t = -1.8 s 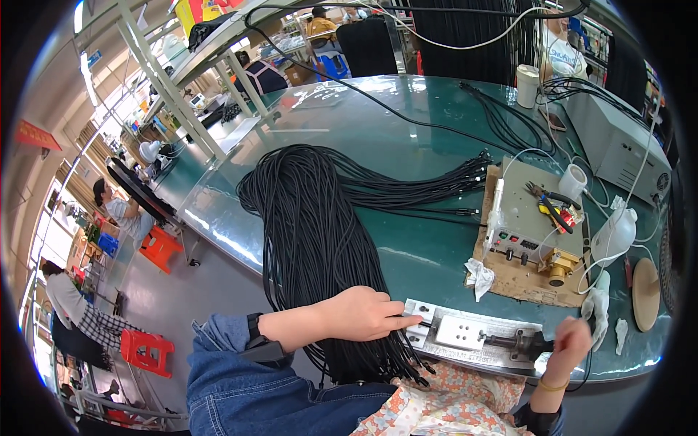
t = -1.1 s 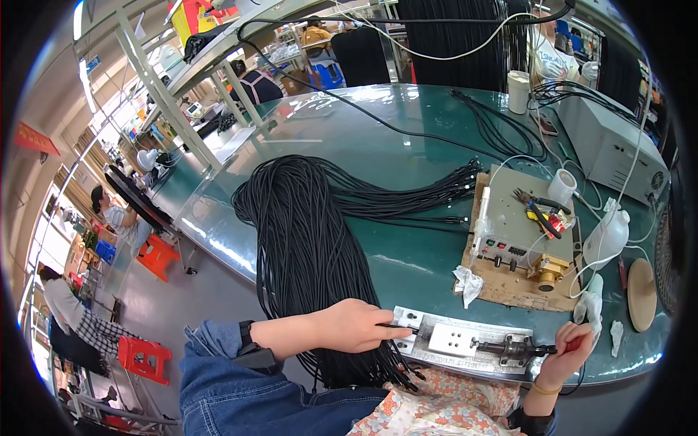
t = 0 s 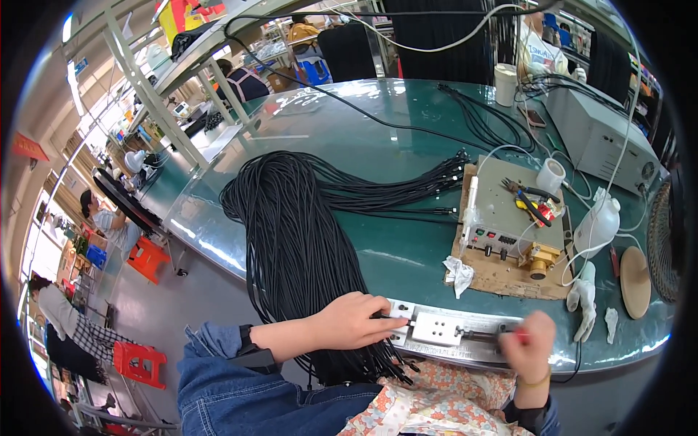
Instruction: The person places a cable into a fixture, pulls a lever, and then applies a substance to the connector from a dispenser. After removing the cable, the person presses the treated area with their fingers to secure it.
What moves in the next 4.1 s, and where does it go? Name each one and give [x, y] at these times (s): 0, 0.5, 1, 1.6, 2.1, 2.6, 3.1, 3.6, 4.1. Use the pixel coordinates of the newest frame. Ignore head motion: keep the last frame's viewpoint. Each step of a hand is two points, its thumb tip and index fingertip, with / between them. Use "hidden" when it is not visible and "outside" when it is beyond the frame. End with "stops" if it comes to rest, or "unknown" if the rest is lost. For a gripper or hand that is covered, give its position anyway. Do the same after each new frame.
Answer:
red-handled clamp lever: [521, 337] [485, 340] [491, 344] stops
bunch of black USB cables: [406, 191] [406, 191] [406, 188] [418, 180] [426, 234] [411, 238] [402, 215] [412, 229] [415, 224]
left hand: [385, 335]/[401, 318] [384, 257]/[398, 237] [390, 204]/[386, 187] [406, 193]/[404, 177] [416, 249]/[425, 233] [417, 247]/[426, 223] [419, 239]/[420, 214] [415, 249]/[419, 222] [423, 242]/[428, 225]
right hand: [515, 329]/[530, 333] [471, 349]/[485, 343] [465, 293]/[468, 305] [477, 276]/[474, 265] [451, 265]/[454, 236] [442, 259]/[427, 234] [440, 244]/[419, 223] [449, 248]/[446, 237] [443, 234]/[441, 228]

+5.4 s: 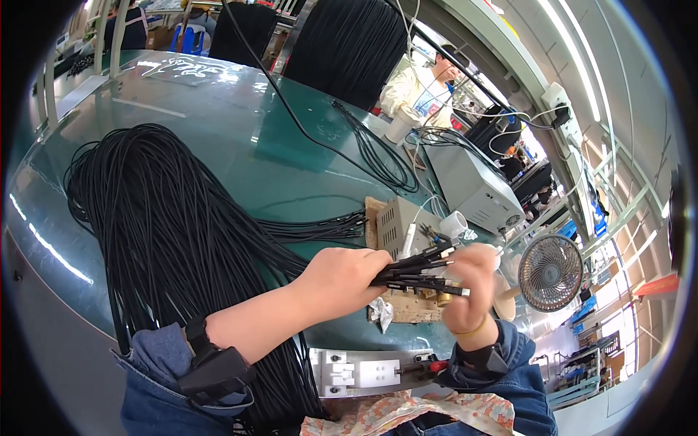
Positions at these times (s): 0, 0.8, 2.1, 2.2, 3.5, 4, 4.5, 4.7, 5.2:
bunch of black USB cables: [398, 274] [383, 336] [367, 325] [367, 325] [365, 335] [353, 338] [371, 338] [369, 332] [371, 332]
left hand: [379, 286]/[382, 269] [370, 330]/[388, 316] [350, 321]/[364, 304] [350, 320]/[364, 303] [355, 327]/[377, 316] [326, 342]/[339, 325] [357, 330]/[368, 311] [353, 321]/[365, 304] [355, 318]/[366, 303]
right hand: [444, 288]/[447, 262] [424, 308]/[418, 292] [383, 308]/[381, 305] [383, 307]/[381, 304] [374, 331]/[374, 328] [386, 334]/[383, 323] [389, 319]/[385, 312] [389, 304]/[383, 302] [391, 305]/[388, 301]

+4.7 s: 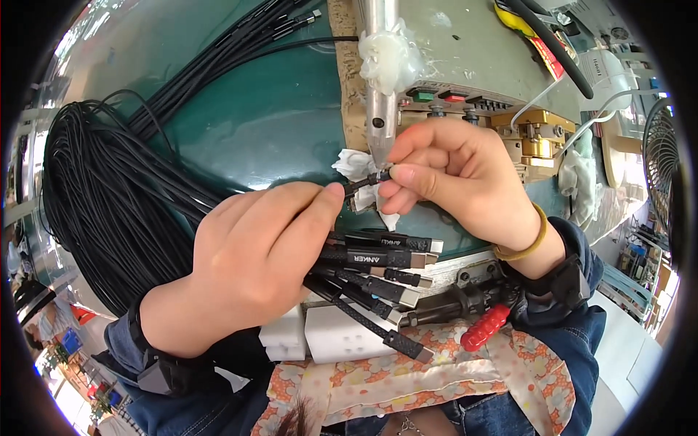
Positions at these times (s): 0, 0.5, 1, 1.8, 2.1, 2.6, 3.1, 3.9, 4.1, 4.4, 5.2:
bunch of black USB cables: [344, 259] [343, 264] [353, 275] [352, 249] [351, 238] [353, 249] [354, 273] [348, 230] [347, 233] [347, 236] [354, 257]
left hand: [313, 231]/[329, 192] [314, 227]/[330, 191] [332, 244]/[341, 217] [329, 215]/[340, 183] [326, 205]/[336, 170] [322, 213]/[336, 178] [318, 241]/[348, 204] [314, 213]/[335, 173] [312, 214]/[332, 175] [318, 210]/[334, 174] [330, 232]/[361, 194]
right hand: [401, 173]/[390, 166] [406, 177]/[401, 164] [404, 221]/[398, 212] [404, 187]/[396, 179] [404, 171]/[401, 161] [410, 186]/[406, 174] [408, 223]/[402, 207] [405, 168]/[399, 158] [410, 172]/[402, 163] [410, 180]/[404, 167] [407, 229]/[410, 224]

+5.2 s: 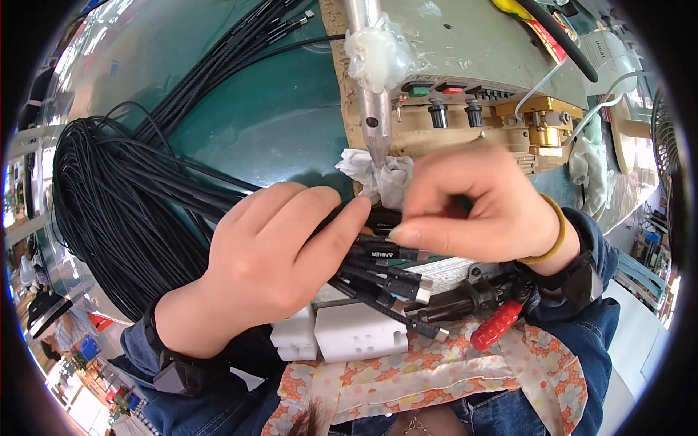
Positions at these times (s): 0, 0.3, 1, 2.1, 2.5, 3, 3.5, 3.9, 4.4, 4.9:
bunch of black USB cables: [357, 259] [351, 251] [354, 234] [355, 256] [352, 243] [354, 242] [356, 264] [345, 261] [341, 274] [347, 266]
left hand: [332, 234]/[360, 196] [319, 232]/[332, 187] [319, 219]/[335, 177] [327, 243]/[349, 209] [326, 220]/[331, 188] [322, 214]/[338, 185] [335, 237]/[349, 204] [347, 247]/[346, 210] [352, 268]/[356, 238] [343, 248]/[363, 212]
right hand: [409, 229]/[412, 224] [395, 222]/[397, 226] [415, 188]/[411, 180] [414, 243]/[435, 256] [392, 186]/[400, 207] [397, 173]/[402, 198] [400, 202]/[409, 226] [409, 230]/[409, 220] [403, 252]/[409, 234] [413, 233]/[422, 219]

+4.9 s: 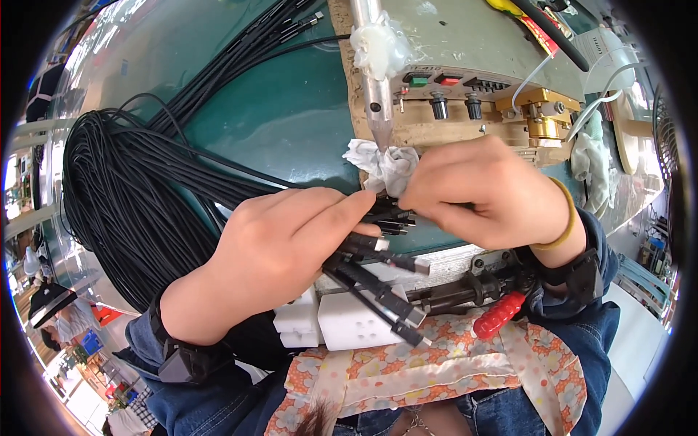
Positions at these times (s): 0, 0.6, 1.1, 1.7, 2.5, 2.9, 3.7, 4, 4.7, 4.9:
bunch of black USB cables: [352, 251] [352, 246] [349, 227] [346, 226] [344, 236] [325, 239] [345, 239] [353, 239] [339, 238] [335, 236]
left hand: [348, 235]/[368, 198] [343, 231]/[343, 211] [334, 200]/[331, 180] [334, 196]/[335, 172] [345, 229]/[349, 209] [341, 243]/[349, 216] [281, 249]/[300, 225] [310, 239]/[331, 221] [307, 255]/[339, 191] [305, 251]/[332, 184]
right hand: [415, 219]/[424, 206] [427, 210]/[449, 215] [397, 158]/[404, 185] [416, 173]/[411, 155] [408, 219]/[416, 213] [435, 212]/[436, 225] [445, 212]/[433, 198] [424, 257]/[397, 233] [431, 262]/[409, 242] [428, 266]/[410, 241]

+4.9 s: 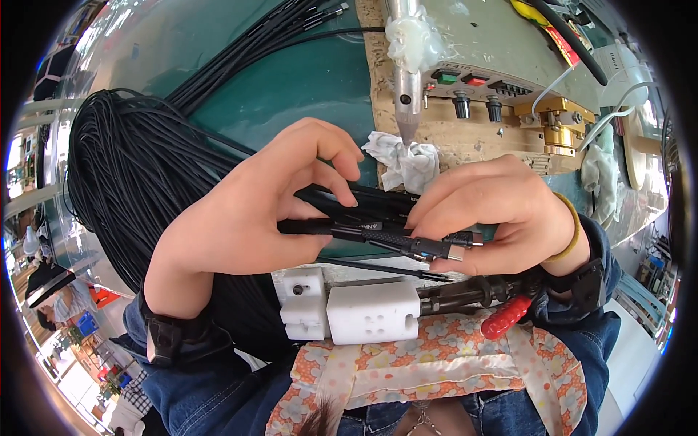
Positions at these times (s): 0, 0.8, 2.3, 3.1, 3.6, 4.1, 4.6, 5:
bunch of black USB cables: [349, 229] [346, 233] [376, 246] [380, 202] [376, 212] [374, 230] [380, 226] [373, 200]
left hand: [315, 242]/[350, 175] [306, 251]/[366, 144] [339, 236]/[351, 204] [318, 201]/[351, 153] [336, 199]/[359, 160] [356, 221]/[370, 185] [345, 222]/[373, 191] [319, 204]/[354, 154]
right hand: [441, 266]/[426, 238] [449, 256]/[423, 232] [455, 251]/[454, 220] [428, 147]/[420, 140] [431, 172]/[427, 158] [437, 214]/[433, 197] [434, 211]/[434, 197] [427, 147]/[419, 140]

